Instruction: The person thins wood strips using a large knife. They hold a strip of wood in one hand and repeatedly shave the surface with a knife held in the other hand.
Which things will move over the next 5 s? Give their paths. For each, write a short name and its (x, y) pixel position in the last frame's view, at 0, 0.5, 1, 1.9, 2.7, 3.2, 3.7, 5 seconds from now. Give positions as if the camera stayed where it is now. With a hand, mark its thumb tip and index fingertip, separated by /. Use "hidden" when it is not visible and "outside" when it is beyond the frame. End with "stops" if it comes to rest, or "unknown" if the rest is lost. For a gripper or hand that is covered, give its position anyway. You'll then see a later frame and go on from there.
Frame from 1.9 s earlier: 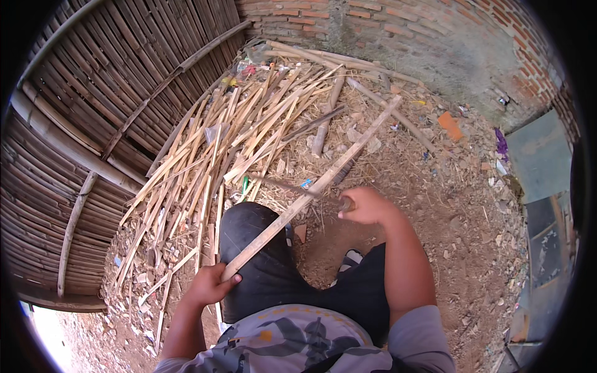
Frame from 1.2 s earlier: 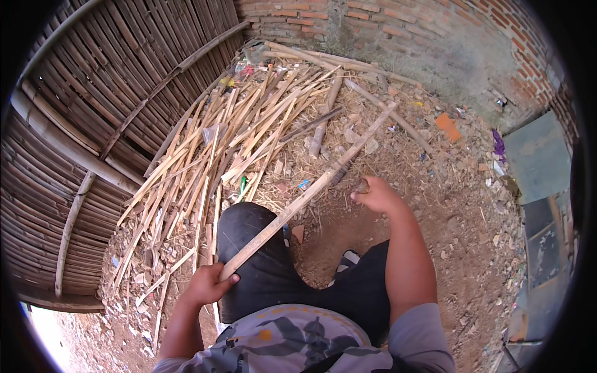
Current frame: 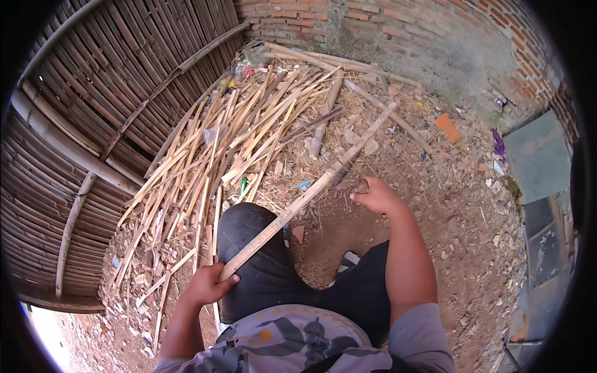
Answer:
large knife with wooden handle: (330, 170) (321, 167) (287, 205) (315, 172) (276, 221) (274, 224) (286, 192) (290, 207)
left hand: (239, 279)/(220, 281) (239, 279)/(220, 282) (237, 280)/(218, 283) (237, 279)/(221, 282) (235, 281)/(221, 283) (235, 279)/(223, 282) (235, 279)/(223, 282) (237, 289)/(225, 294)
right hand: (350, 198)/(355, 186) (346, 203)/(348, 191) (329, 223)/(334, 210) (337, 205)/(341, 193) (322, 229)/(323, 215) (321, 236)/(319, 221) (327, 223)/(328, 208) (332, 225)/(333, 211)

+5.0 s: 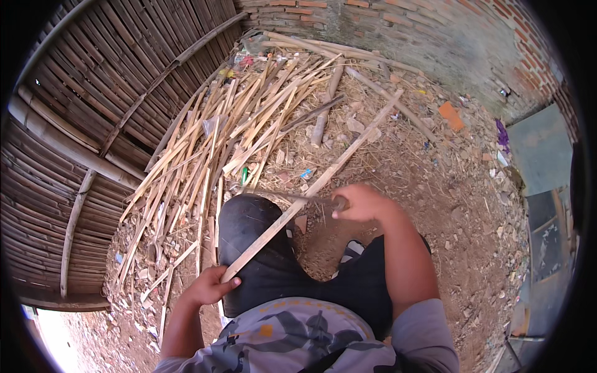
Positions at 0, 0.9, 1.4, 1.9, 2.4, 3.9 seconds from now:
large knife with wooden handle: (293, 197) (293, 190) (304, 172) (352, 150) (339, 156) (292, 191)
right hand: (336, 215)/(337, 200) (336, 212)/(338, 198) (340, 203)/(344, 192) (358, 185)/(363, 176) (353, 188)/(357, 179) (338, 217)/(338, 199)

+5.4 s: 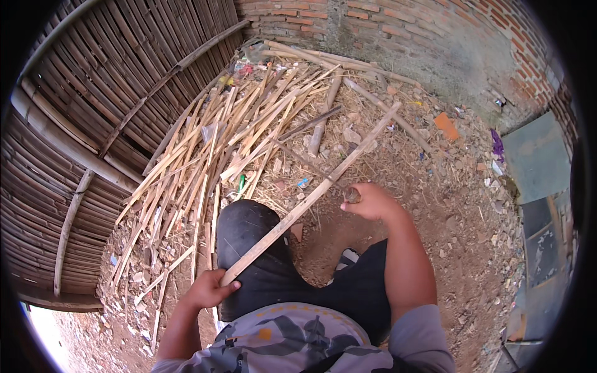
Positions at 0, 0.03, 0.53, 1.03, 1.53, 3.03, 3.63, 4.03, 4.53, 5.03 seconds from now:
large knife with wooden handle: (316, 170) (308, 173) (317, 167) (317, 166) (314, 165) (322, 167) (323, 166) (310, 175) (298, 186) (296, 184)
right hand: (342, 208)/(348, 193) (339, 212)/(345, 196) (345, 208)/(347, 191) (343, 209)/(347, 192) (343, 208)/(347, 192) (345, 207)/(348, 192) (343, 206)/(348, 190) (341, 212)/(343, 196) (337, 217)/(338, 202) (337, 217)/(339, 198)

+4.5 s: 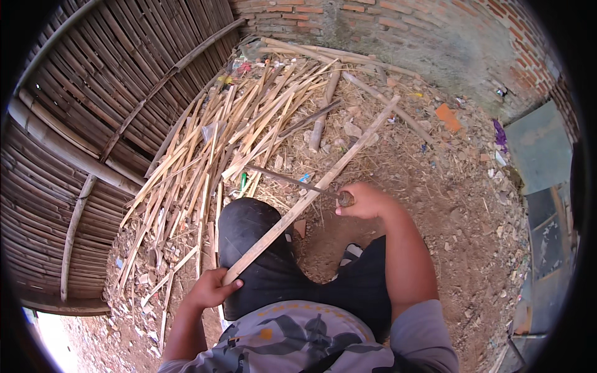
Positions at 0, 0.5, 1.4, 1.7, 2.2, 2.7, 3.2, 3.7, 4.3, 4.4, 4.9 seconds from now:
large knife with wooden handle: (298, 183) (295, 180) (325, 155) (294, 183) (315, 169) (328, 159) (332, 145) (332, 155) (342, 146) (339, 141) (350, 150)
right hand: (337, 213)/(339, 197) (338, 212)/(340, 193) (348, 199)/(353, 183) (335, 215)/(338, 198) (342, 205)/(347, 189) (346, 199)/(352, 188) (348, 193)/(355, 180) (346, 196)/(351, 185) (346, 193)/(350, 189) (348, 192)/(354, 187) (358, 189)/(365, 181)

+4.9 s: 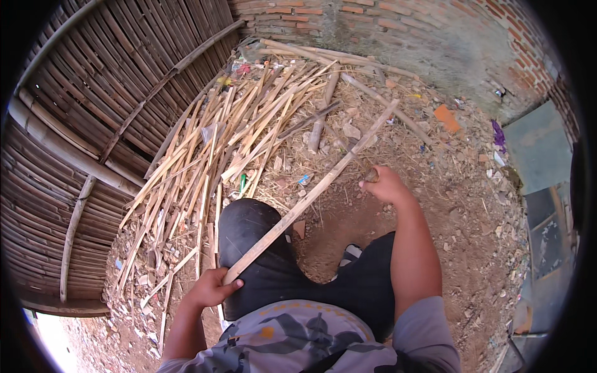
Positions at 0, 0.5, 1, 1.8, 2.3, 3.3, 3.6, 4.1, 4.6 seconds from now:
long pale wood strip: (312, 196) (309, 192) (310, 192) (309, 203) (302, 195) (287, 204) (287, 208) (295, 215) (294, 210)
large knife with wooden handle: (349, 150) (315, 176) (278, 215) (291, 199) (308, 186) (346, 140) (327, 155) (313, 174) (295, 205)
left hand: (242, 283)/(228, 288) (241, 283)/(227, 287) (241, 284)/(224, 289) (208, 295)/(202, 295) (210, 295)/(205, 293) (193, 290)/(189, 288) (203, 291)/(187, 278) (213, 284)/(200, 274) (228, 279)/(213, 280)
right hand: (357, 189)/(364, 181) (344, 204)/(347, 192) (329, 220)/(331, 208) (343, 211)/(349, 201) (354, 197)/(360, 192) (370, 180)/(373, 177) (364, 191)/(368, 177) (363, 206)/(367, 192) (355, 217)/(358, 203)

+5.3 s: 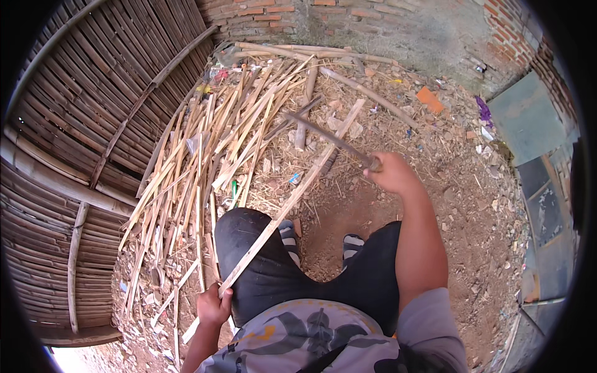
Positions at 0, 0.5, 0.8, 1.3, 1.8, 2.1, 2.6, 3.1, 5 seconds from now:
large knife with wooden handle: (330, 138) (331, 138) (282, 215) (281, 213) (278, 217) (330, 143) (334, 140) (342, 137) (288, 196)
right hand: (361, 178)/(363, 169) (360, 181)/(365, 176) (340, 208)/(341, 194) (338, 209)/(339, 196) (335, 212)/(333, 194) (350, 181)/(356, 170) (351, 178)/(357, 169) (350, 175)/(357, 166) (337, 203)/(340, 190)

